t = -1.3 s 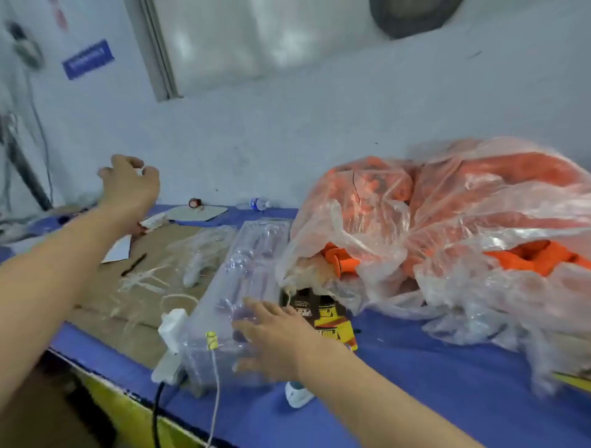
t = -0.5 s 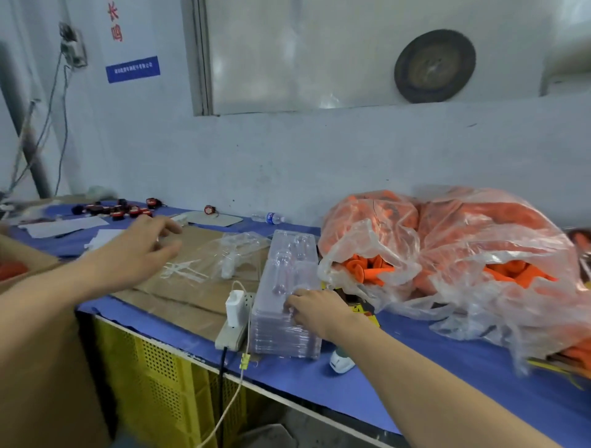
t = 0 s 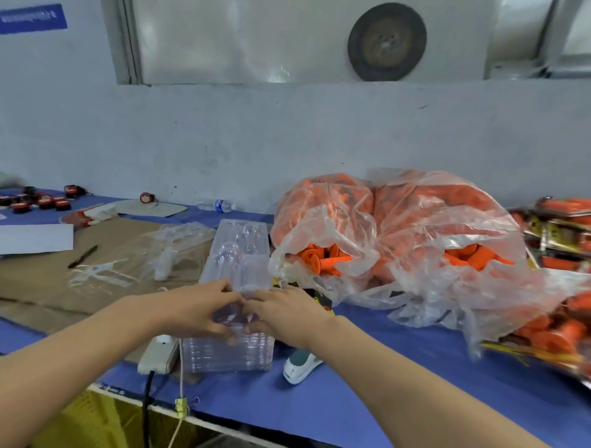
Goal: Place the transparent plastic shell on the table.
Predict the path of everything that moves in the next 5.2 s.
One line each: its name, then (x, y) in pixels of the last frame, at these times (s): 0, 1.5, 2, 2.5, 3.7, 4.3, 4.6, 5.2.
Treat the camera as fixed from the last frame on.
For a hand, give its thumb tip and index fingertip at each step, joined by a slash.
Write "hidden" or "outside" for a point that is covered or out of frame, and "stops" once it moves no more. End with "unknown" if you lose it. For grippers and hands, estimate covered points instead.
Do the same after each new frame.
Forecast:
transparent plastic clamshell: hidden hidden hidden hidden (538, 232) (481, 406) (476, 408) (471, 409)

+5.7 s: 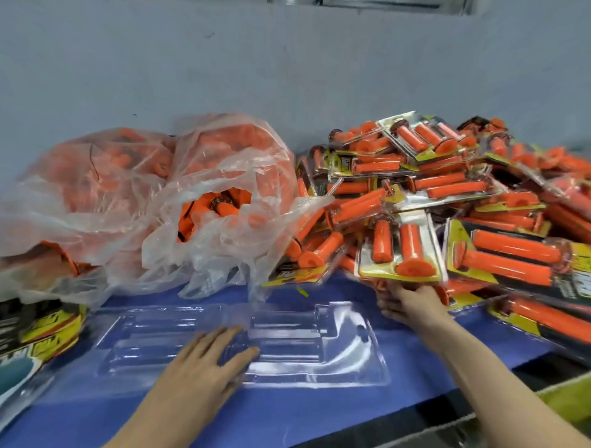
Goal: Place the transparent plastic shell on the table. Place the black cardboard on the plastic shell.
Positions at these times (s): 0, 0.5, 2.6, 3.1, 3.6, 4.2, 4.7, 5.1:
transparent plastic clamshell: (231, 349) (233, 352) (231, 345) (216, 348) (194, 353) (191, 364) (201, 367) (202, 368)
yellow and black ProTaper card: (35, 331) (35, 331) (35, 331) (35, 331) (35, 331) (35, 331) (52, 337) (35, 338)
left hand: (250, 354)/(252, 364) (259, 396)/(254, 370) outside outside outside (21, 274)/(36, 278) (56, 325)/(48, 318) (47, 309)/(39, 308)
right hand: (385, 279)/(380, 293) (378, 307)/(359, 305) unknown

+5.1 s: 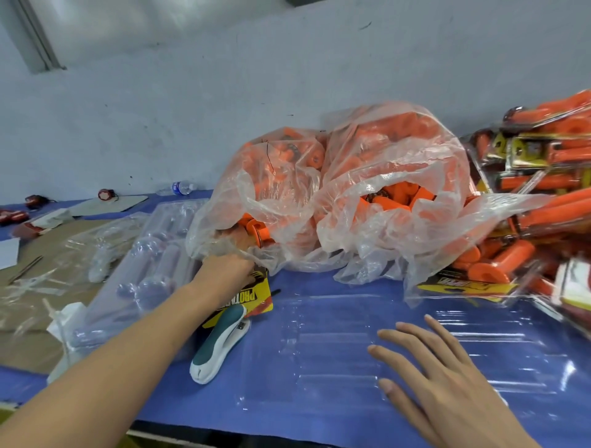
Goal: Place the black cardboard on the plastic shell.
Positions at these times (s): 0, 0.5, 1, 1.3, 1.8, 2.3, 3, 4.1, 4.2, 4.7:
transparent plastic clamshell: (411, 356) (424, 364) (432, 368) (425, 368) (396, 356) stops
black cardboard insert: hidden hidden (255, 285) (243, 264) (221, 266) (199, 251) (100, 112) (386, 303) (383, 308) (367, 299)
yellow and black ProTaper card: (242, 291) (249, 302) (248, 295) (238, 274) (224, 279) (216, 287) (240, 274) (226, 282) (220, 272) (243, 304)
left hand: (249, 272)/(244, 270) (272, 323)/(261, 301) (264, 273)/(254, 278) (267, 243)/(238, 244) (261, 228)/(235, 241) (229, 204)/(206, 224) (49, 3)/(44, 51) (281, 288)/(275, 294) (271, 282)/(267, 289) (301, 283)/(303, 275)
right hand: (384, 367)/(379, 349) (383, 368)/(377, 348) (369, 403)/(365, 374) (363, 396)/(363, 372) (260, 273)/(270, 229) (257, 287)/(244, 270) (296, 290)/(270, 286) (445, 270)/(444, 285) (445, 275)/(440, 288) (427, 277)/(420, 294)

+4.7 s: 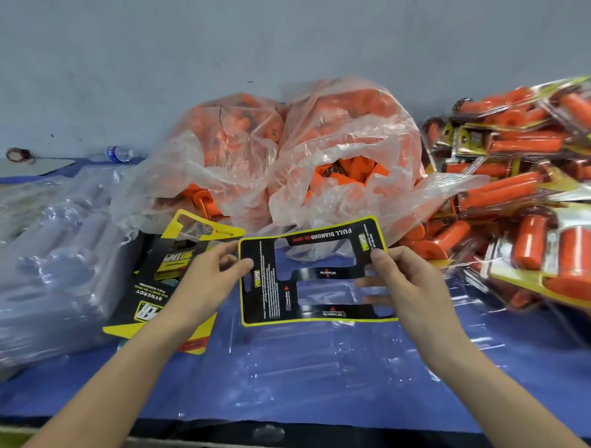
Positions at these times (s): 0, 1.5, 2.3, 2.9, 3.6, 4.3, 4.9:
transparent plastic clamshell: (392, 346) (401, 339) (408, 342) (399, 338) (394, 337) (393, 343) (390, 335)
black cardboard insert: (317, 274) (284, 318) (314, 339) (312, 335) (297, 328) (302, 332) (301, 326)
left hand: (249, 258)/(252, 250) (227, 288)/(238, 285) (249, 310)/(238, 283) (270, 342)/(272, 303) (373, 393)/(382, 363) (361, 391)/(366, 371) (355, 399)/(359, 379)
right hand: (376, 250)/(369, 268) (392, 282)/(389, 270) (374, 307)/(365, 296) (372, 310)/(371, 301) (376, 304)/(375, 302) stops

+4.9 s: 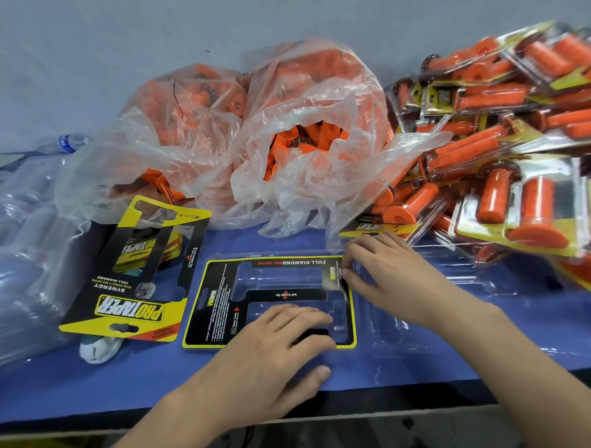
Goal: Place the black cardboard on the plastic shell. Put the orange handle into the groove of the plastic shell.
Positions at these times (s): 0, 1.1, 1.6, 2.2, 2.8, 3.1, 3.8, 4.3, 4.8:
orange handle grip: hidden (305, 142) (280, 142) (302, 173) (301, 241) (272, 185) (333, 206) (324, 220) (327, 207)
left hand: (326, 365)/(330, 346) (295, 158)/(309, 148) (289, 149)/(283, 157) (253, 138)/(263, 129) (304, 199)/(303, 182) (297, 219)/(303, 207) (321, 228)/(329, 190) (306, 213)/(322, 189) (259, 190)/(271, 195)
right hand: (344, 271)/(350, 269) (354, 209)/(344, 203) (367, 194)/(354, 186) (346, 177)/(345, 138) (323, 181)/(307, 194) (317, 210)/(312, 188) (326, 195)/(310, 196) (346, 197)/(305, 211) (334, 200)/(319, 196)

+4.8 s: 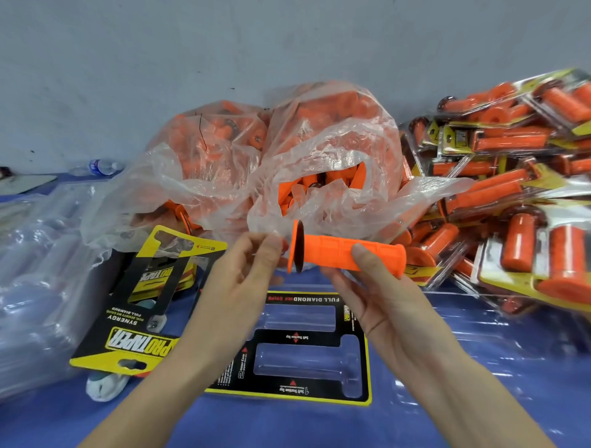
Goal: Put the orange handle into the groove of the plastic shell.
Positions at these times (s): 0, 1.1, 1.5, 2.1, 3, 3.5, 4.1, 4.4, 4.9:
orange handle grip: (346, 253) (278, 311) (285, 319) (304, 325) stops
orange handle grip: hidden hidden hidden hidden (175, 191) (195, 204) (294, 284) (297, 301) (314, 355)
left hand: (279, 236)/(290, 239) (244, 307)/(240, 318) (252, 308)/(247, 322) (228, 277)/(216, 297) (168, 182)/(162, 198) (186, 217)/(180, 198) (306, 305)/(294, 269) (295, 326)/(301, 292) (314, 372)/(319, 347)
right hand: (354, 248)/(337, 240) (344, 299)/(345, 279) (343, 300)/(344, 284) (346, 296)/(349, 287) (337, 276)/(330, 246) (297, 285)/(303, 207) (316, 281)/(323, 271) (346, 315)/(336, 272) (410, 339)/(391, 338)

